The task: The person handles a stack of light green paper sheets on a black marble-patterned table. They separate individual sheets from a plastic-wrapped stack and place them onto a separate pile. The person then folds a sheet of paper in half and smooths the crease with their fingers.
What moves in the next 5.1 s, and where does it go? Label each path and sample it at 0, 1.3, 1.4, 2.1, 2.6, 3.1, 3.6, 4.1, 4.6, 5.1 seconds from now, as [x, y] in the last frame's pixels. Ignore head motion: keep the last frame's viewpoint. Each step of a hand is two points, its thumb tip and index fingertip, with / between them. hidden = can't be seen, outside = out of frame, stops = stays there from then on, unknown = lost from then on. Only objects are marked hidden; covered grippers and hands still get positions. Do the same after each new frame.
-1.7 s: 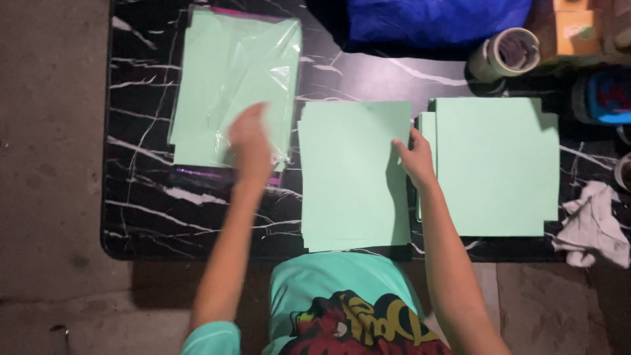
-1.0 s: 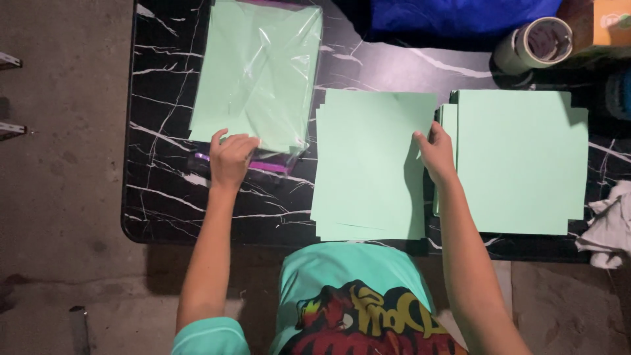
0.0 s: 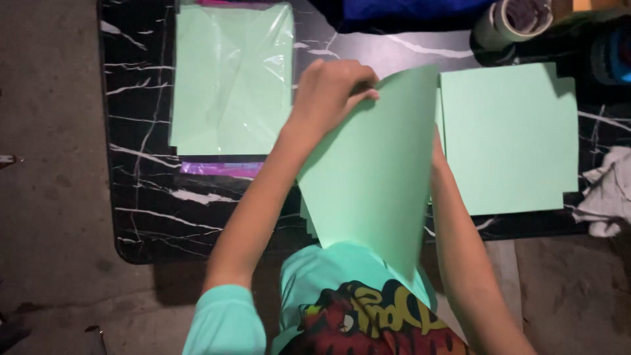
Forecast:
light green paper sheet: [375, 173] [354, 151] [354, 151] [354, 151] [354, 151] hidden hidden hidden hidden hidden
light green paper sheet: [233, 81] [229, 72] [230, 71] [224, 88] [273, 125] [355, 160] [353, 151] stops
light green paper sheet: hidden hidden hidden hidden [229, 81] [229, 81] [229, 81] [231, 75] [228, 100] [330, 159]
left hand: [379, 95]/[371, 85] [233, 141]/[229, 121] [231, 139]/[227, 122] [217, 153]/[214, 127] [253, 81]/[248, 64] [360, 98]/[361, 78] [219, 159]/[213, 127] [222, 141]/[226, 142] [199, 160]/[205, 151] [332, 80]/[342, 73]
right hand: [408, 118]/[402, 115] [394, 122]/[396, 109] [394, 123]/[398, 109] [394, 123]/[397, 110] [396, 122]/[400, 108] [387, 122]/[393, 108] [393, 118]/[394, 108] [395, 118]/[395, 110] [398, 118]/[398, 107] [401, 113]/[398, 105]

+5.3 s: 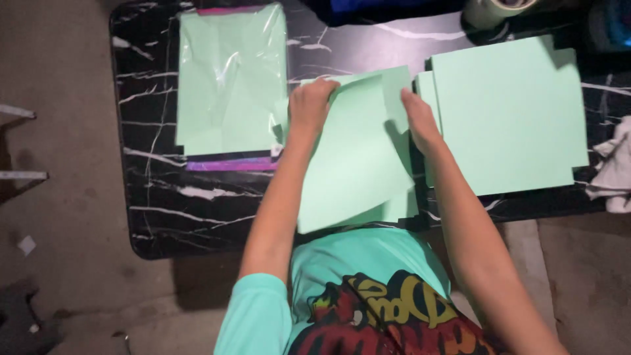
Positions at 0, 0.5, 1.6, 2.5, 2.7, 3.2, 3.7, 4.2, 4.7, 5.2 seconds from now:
light green paper sheet: [233, 83] [233, 83] [229, 77] [200, 146] [200, 171] [359, 141] stops
light green paper sheet: hidden hidden hidden hidden hidden [226, 82] [226, 82] [226, 82] [223, 97] [231, 82]
left hand: [332, 88]/[341, 83] [217, 134]/[211, 114] [221, 145]/[215, 122] [92, 178]/[99, 167] [93, 155]/[112, 135] [336, 67]/[331, 65] [239, 130]/[237, 103] [230, 152]/[230, 139] [212, 168]/[212, 164] [227, 148]/[226, 143]
right hand: [407, 88]/[397, 91] [394, 109]/[396, 94] [395, 107]/[397, 96] [394, 110]/[395, 98] [393, 110]/[395, 98] [399, 102]/[397, 100] [388, 112]/[395, 97] [397, 112]/[398, 97] stops

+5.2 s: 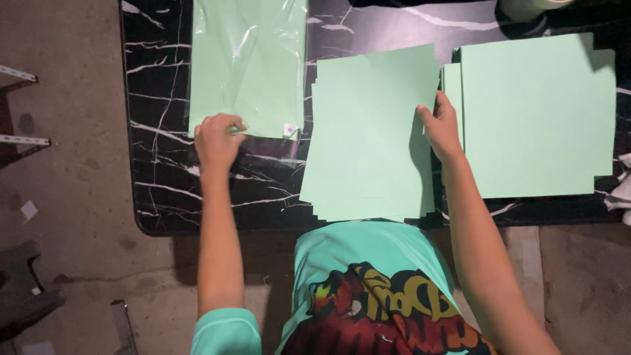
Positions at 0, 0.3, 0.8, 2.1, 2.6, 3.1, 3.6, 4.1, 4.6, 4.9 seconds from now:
light green paper sheet: [248, 63] [243, 87] [331, 201] [373, 133] [373, 133] [373, 133] [373, 133] hidden hidden hidden
light green paper sheet: hidden hidden [248, 59] [248, 59] [245, 60] [231, 87] [349, 158] [360, 152] [373, 134] [373, 134]
left hand: [239, 132]/[239, 126] [180, 145]/[182, 133] [246, 169]/[265, 149] [241, 150]/[234, 128] [254, 136]/[258, 127] [216, 137]/[219, 137] [376, 75]/[377, 67] [354, 86]/[353, 70] [228, 148]/[222, 128] [233, 123]/[243, 110]
right hand: [419, 105]/[422, 90] [420, 107]/[422, 92] [419, 110]/[422, 97] [415, 108]/[418, 96] [419, 107]/[422, 95] [421, 108]/[424, 96] [425, 103]/[421, 97] [404, 117]/[422, 97] [399, 116]/[419, 96] [406, 109]/[418, 97]

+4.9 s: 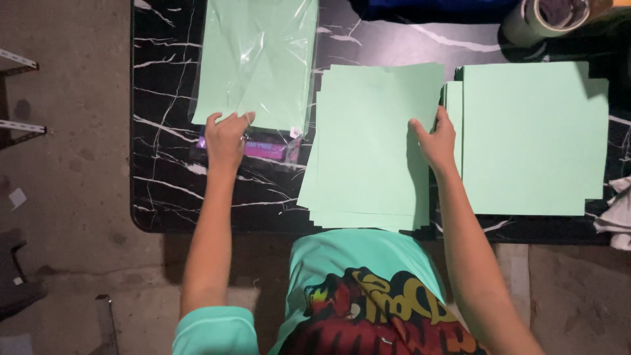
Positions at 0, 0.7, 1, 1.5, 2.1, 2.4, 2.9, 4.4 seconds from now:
light green paper sheet: [256, 59] [290, 152] [334, 165] [363, 145] [374, 146] [374, 146] [374, 146] hidden
light green paper sheet: hidden [261, 60] [261, 60] [261, 60] [261, 60] [261, 60] [261, 61] [373, 145]
left hand: [241, 122]/[252, 110] [262, 179]/[279, 165] [351, 106]/[363, 91] [356, 85]/[361, 79] [295, 88]/[290, 61] [242, 143]/[234, 117] [255, 127]/[249, 104] [246, 112]/[239, 82]

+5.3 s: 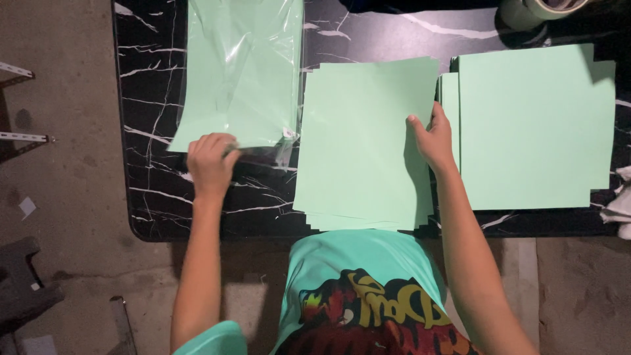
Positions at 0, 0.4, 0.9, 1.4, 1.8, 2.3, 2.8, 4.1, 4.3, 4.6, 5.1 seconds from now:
light green paper sheet: [239, 75] [218, 163] [366, 151] [361, 145] [361, 145] [361, 145] [361, 145] hidden hidden hidden hidden
light green paper sheet: hidden hidden [238, 64] [238, 64] [238, 64] [236, 72] [137, 122] [368, 144] stops
light green paper sheet: hidden hidden hidden hidden hidden hidden [239, 68] [239, 68] [239, 68] [233, 80] [226, 163]
left hand: [236, 148]/[235, 145] [137, 193]/[135, 171] [391, 71]/[384, 69] [334, 109]/[340, 87] [251, 147]/[245, 124] [241, 137]/[239, 136] [166, 164]/[164, 149] [264, 140]/[267, 122] [263, 135]/[264, 118] [244, 136]/[246, 127] [215, 128]/[211, 127]
right hand: [410, 117]/[417, 103] [411, 117]/[419, 102] [423, 108]/[420, 101] [399, 121]/[414, 100] [404, 116]/[413, 99] [408, 118]/[416, 103] [411, 116]/[419, 101] stops

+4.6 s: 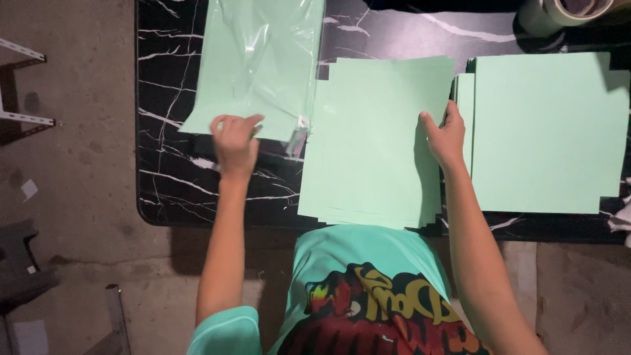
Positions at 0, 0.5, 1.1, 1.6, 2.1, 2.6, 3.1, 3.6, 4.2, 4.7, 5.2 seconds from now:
light green paper sheet: [252, 65] [258, 128] [385, 149] [380, 142] [380, 142] [380, 142] [380, 142] hidden hidden hidden hidden
light green paper sheet: hidden [265, 51] [265, 51] [265, 51] [261, 51] [259, 55] [301, 124] [372, 147] [373, 137] stops
left hand: [255, 125]/[259, 115] [242, 100]/[236, 101] [425, 79]/[421, 68] [256, 133]/[259, 101] [245, 125]/[235, 94] [229, 119]/[229, 113] [256, 61]/[261, 53] [359, 77]/[359, 69] [247, 128]/[247, 115] [255, 121]/[256, 118] [155, 87]/[161, 86]

